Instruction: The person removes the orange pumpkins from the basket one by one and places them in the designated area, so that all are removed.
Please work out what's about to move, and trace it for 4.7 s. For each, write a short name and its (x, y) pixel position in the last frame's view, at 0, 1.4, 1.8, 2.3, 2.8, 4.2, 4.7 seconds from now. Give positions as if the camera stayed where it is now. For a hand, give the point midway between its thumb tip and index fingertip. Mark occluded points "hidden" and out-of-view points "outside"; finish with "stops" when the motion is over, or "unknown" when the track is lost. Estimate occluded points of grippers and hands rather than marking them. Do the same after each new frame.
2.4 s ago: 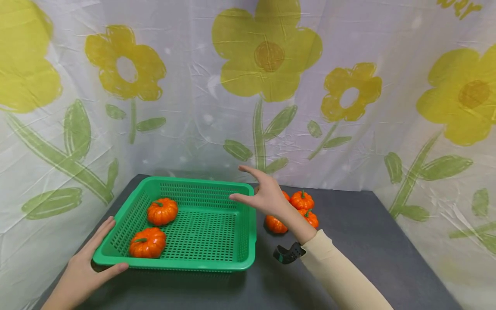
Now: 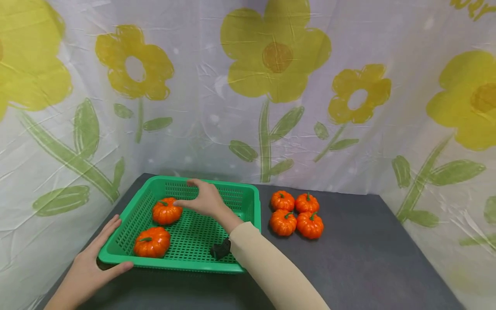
small orange pumpkin: (167, 212) (167, 212) (167, 210) (167, 209) (167, 205) (174, 192) (196, 191)
right hand: (177, 191) (171, 208) (167, 208) (167, 207) (167, 203) (175, 191) (198, 191)

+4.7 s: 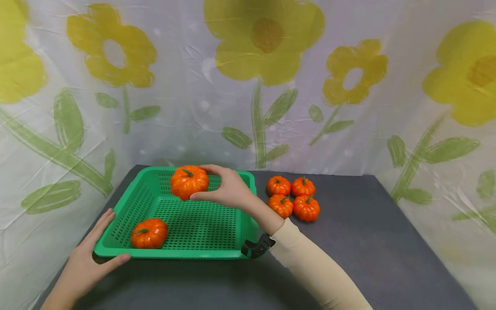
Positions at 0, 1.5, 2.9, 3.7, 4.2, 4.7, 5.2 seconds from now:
small orange pumpkin: (189, 183) (241, 194) (289, 218) (285, 231) stops
right hand: (191, 182) (240, 192) (289, 218) (283, 231) stops

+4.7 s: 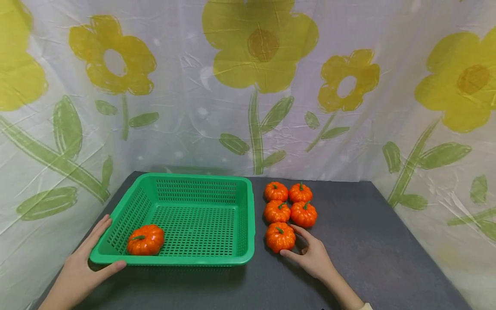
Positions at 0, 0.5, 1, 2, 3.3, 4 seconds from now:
right hand: (279, 238) (280, 238) (281, 236) (277, 215) (234, 194) (201, 182)

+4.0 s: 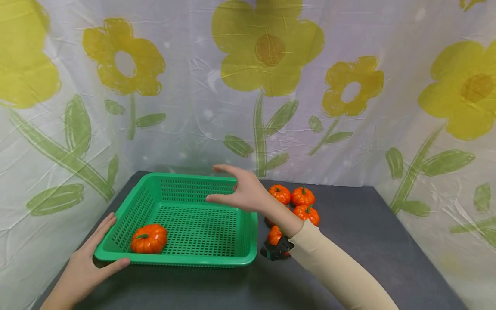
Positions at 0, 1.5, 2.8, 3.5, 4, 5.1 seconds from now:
small orange pumpkin: (149, 239) (149, 239) (149, 239) (149, 239) (149, 239) (143, 220)
right hand: (206, 183) (165, 181) (149, 216) (151, 230) (149, 233) (146, 215)

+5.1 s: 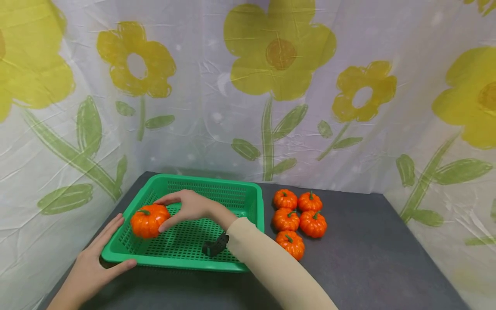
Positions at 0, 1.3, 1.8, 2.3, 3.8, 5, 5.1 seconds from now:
small orange pumpkin: (150, 221) (181, 205) (192, 208) (211, 211) (297, 229) (322, 247) (321, 248)
right hand: (153, 216) (184, 202) (194, 206) (211, 210) (297, 230) (320, 246) (320, 247)

